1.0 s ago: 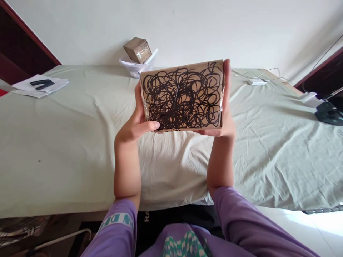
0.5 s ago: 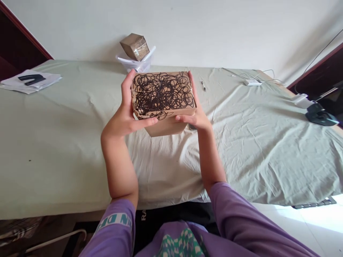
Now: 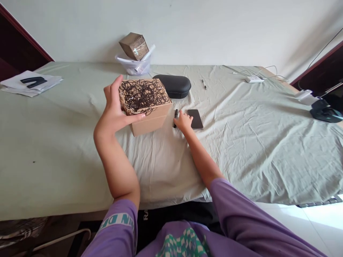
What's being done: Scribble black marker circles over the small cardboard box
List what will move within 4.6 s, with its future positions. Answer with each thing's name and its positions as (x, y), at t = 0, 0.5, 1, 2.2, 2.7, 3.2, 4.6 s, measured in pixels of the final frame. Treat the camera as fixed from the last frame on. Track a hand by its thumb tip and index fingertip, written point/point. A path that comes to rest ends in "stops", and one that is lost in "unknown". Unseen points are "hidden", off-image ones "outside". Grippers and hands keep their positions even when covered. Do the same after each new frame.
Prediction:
small cardboard box with black scribbles: (146, 105) (149, 105) hidden (165, 120) (165, 120) (151, 117) (157, 128)
black marker: (176, 117) (181, 110) (179, 112) (196, 98) (195, 99) (180, 116) (191, 107)
black marker cap: hidden hidden hidden hidden hidden (176, 116) (165, 102)
right hand: (175, 119)/(178, 115) (182, 110)/(185, 103) (177, 112)/(175, 113) (180, 98)/(182, 101) (180, 97)/(182, 102) (177, 116)/(178, 113) (178, 92)/(173, 101)

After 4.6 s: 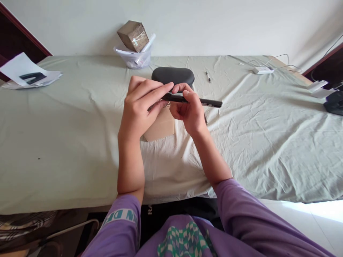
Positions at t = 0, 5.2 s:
small cardboard box with black scribbles: (160, 124) (162, 73)
black marker: (197, 101) (178, 121)
left hand: (167, 96)/(175, 85) (148, 121)/(110, 61)

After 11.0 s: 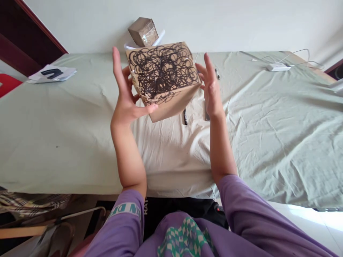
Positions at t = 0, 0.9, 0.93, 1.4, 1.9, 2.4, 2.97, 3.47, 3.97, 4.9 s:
small cardboard box with black scribbles: (163, 79) (158, 91) (158, 91) (162, 101) stops
black marker: (185, 117) (185, 117) (185, 117) (185, 117) (185, 117) (185, 117) (185, 117) (185, 117) (185, 117) (193, 108)
black smartphone: (207, 114) (207, 114) (207, 114) (207, 114) (214, 109) (208, 111) (206, 110) (199, 109) (198, 110) (202, 112)
right hand: (207, 82)/(200, 53) (182, 101)/(186, 89) (182, 101)/(186, 90) (185, 104)/(189, 100) (195, 105)/(202, 102) (201, 114)/(217, 105) (199, 112)/(215, 104) (200, 109)/(200, 108) (192, 109)/(198, 107) (192, 111)/(189, 106)

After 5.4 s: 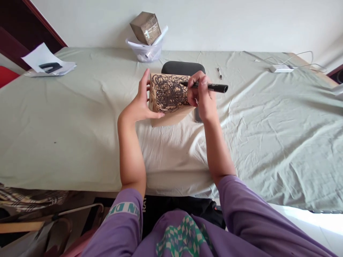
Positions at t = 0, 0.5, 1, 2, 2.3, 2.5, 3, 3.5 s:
small cardboard box with black scribbles: (171, 98) (173, 99) (169, 108) (165, 107) (151, 96) (153, 97) (159, 104) (159, 104)
black marker: (206, 86) (201, 99) (197, 107) (188, 107) (188, 104) (185, 108) (186, 97) (197, 95)
black marker cap: (186, 107) (186, 107) (186, 107) (186, 107) (186, 107) (182, 104) (171, 93) (176, 96)
left hand: (164, 118)/(151, 69) (168, 122)/(158, 71) (167, 102)/(151, 74) (157, 113)/(139, 78) (150, 112)/(129, 77) (150, 109)/(128, 77) (163, 83)/(161, 83) (172, 97)/(167, 92)
right hand: (197, 74)/(188, 87) (184, 93)/(185, 99) (182, 93)/(174, 94) (175, 94)/(169, 91) (185, 104)/(185, 99) (185, 108)/(183, 103) (175, 92)/(173, 89) (185, 80)/(172, 88)

